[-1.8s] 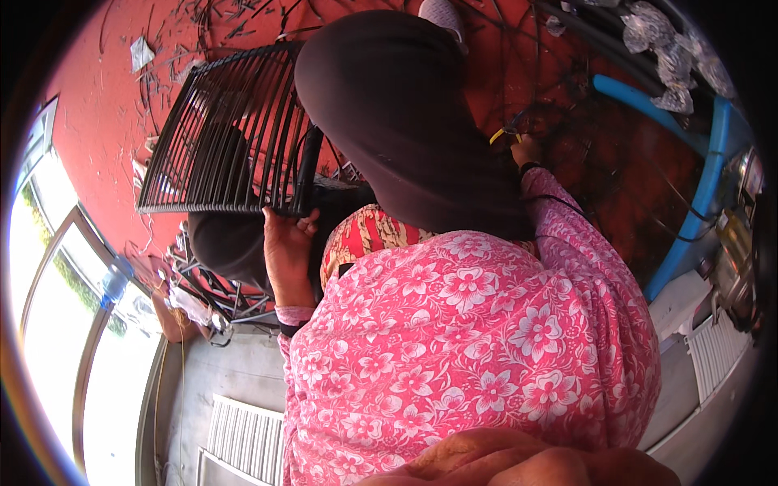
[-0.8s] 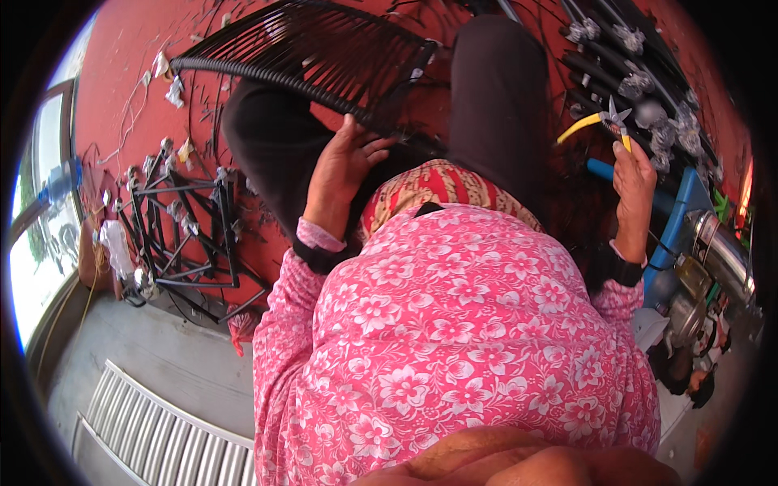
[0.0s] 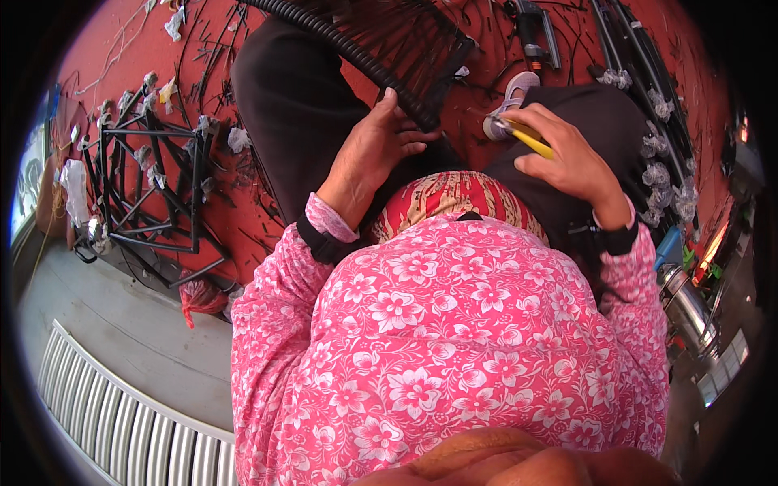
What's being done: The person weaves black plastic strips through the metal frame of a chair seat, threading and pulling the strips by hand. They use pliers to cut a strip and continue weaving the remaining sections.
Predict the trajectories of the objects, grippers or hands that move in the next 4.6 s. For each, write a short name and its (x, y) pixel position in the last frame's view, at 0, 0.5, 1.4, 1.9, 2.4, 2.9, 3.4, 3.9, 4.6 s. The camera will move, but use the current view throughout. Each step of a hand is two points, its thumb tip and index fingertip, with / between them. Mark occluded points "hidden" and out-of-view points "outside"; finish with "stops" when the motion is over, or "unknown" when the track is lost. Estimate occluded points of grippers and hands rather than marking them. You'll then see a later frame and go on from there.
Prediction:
black woven chair seat frame: (383, 40) (395, 61) (399, 72) (397, 68) (401, 62) (389, 55) (400, 57) (406, 51) (414, 50)
yellow-handled pliers: (513, 129) (475, 113) (469, 121) (462, 135) (461, 128) (460, 128) (511, 113) (480, 93) (478, 87)
left hand: (387, 88)/(417, 114) (386, 104)/(420, 131) (384, 113)/(423, 137) (383, 111)/(423, 135) (400, 114)/(423, 127) (410, 123)/(417, 124) (414, 126)/(424, 126) (420, 123)/(430, 114) (429, 118)/(437, 111)
right hand: (529, 160)/(512, 118) (510, 128)/(476, 102) (499, 129)/(463, 110) (490, 152)/(478, 130) (483, 143)/(475, 122) (485, 164)/(482, 136) (504, 148)/(498, 131) (442, 99)/(437, 111) (455, 94)/(451, 97)

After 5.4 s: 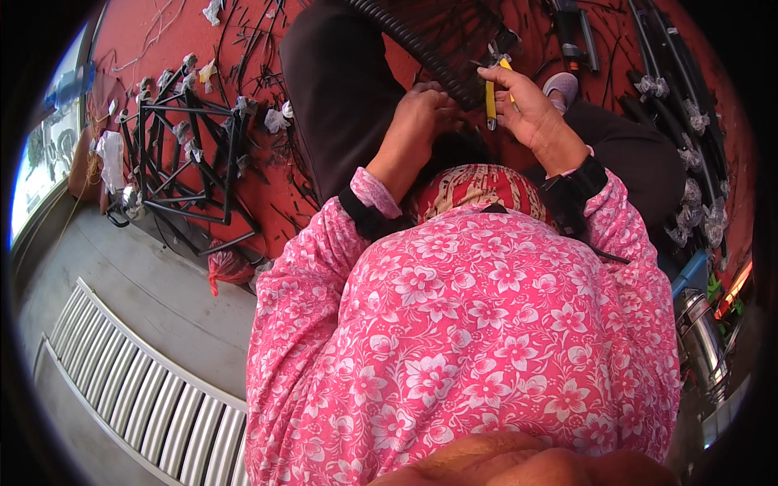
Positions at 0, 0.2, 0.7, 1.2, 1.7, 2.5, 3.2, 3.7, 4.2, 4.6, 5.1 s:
black woven chair seat frame: (440, 27) (421, 22) (374, 2) outside outside outside outside outside outside outside outside
yellow-handled pliers: (496, 67) (476, 50) (512, 92) (498, 129) stops
long black plastic strip: hidden hidden (429, 58) (429, 58) (429, 58) (433, 43) (553, 87) (685, 70) outside outside (666, 28)
left hand: (442, 95)/(453, 83) (404, 78)/(410, 61) (340, 45)/(339, 47) (284, 28)/(288, 29) (287, 22)/(291, 23) outside outside outside (243, 16)/(245, 16) (220, 31)/(223, 28) (244, 51)/(244, 33)
right hand: (479, 70)/(473, 75) (469, 60)/(451, 68) (486, 94)/(483, 93) (475, 99)/(502, 81) (468, 76)/(482, 75) (392, 87)/(388, 83) (661, 153)/(660, 126) unknown

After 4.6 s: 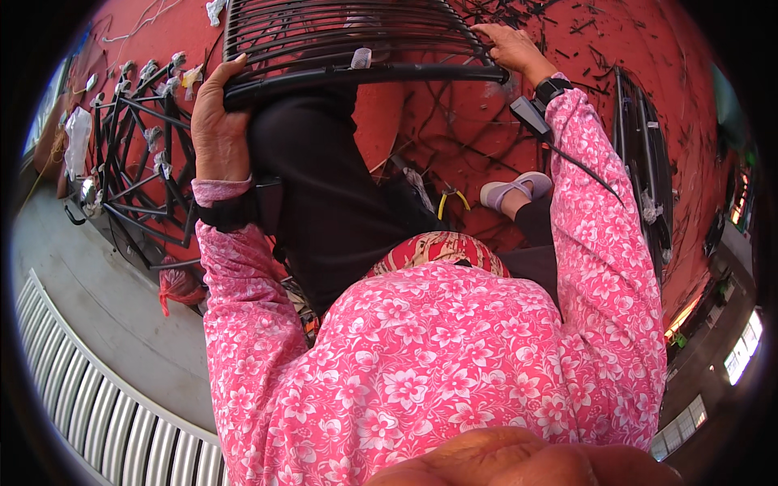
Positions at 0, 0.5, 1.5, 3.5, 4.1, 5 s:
black woven chair seat frame: (353, 36) (361, 48) (361, 34) outside (563, 213) (563, 213)
long black plastic strip: (468, 43) (625, 96) (683, 251) (717, 143) (570, 152) (565, 131)
left hand: (232, 65)/(235, 61) (244, 87)/(247, 67) (259, 38)/(268, 34) (401, 68)/(376, 43) (549, 99)/(552, 85) (518, 77)/(517, 61)
right hand: (490, 45)/(474, 26) (685, 132)/(682, 124) (750, 241)/(748, 226) unknown

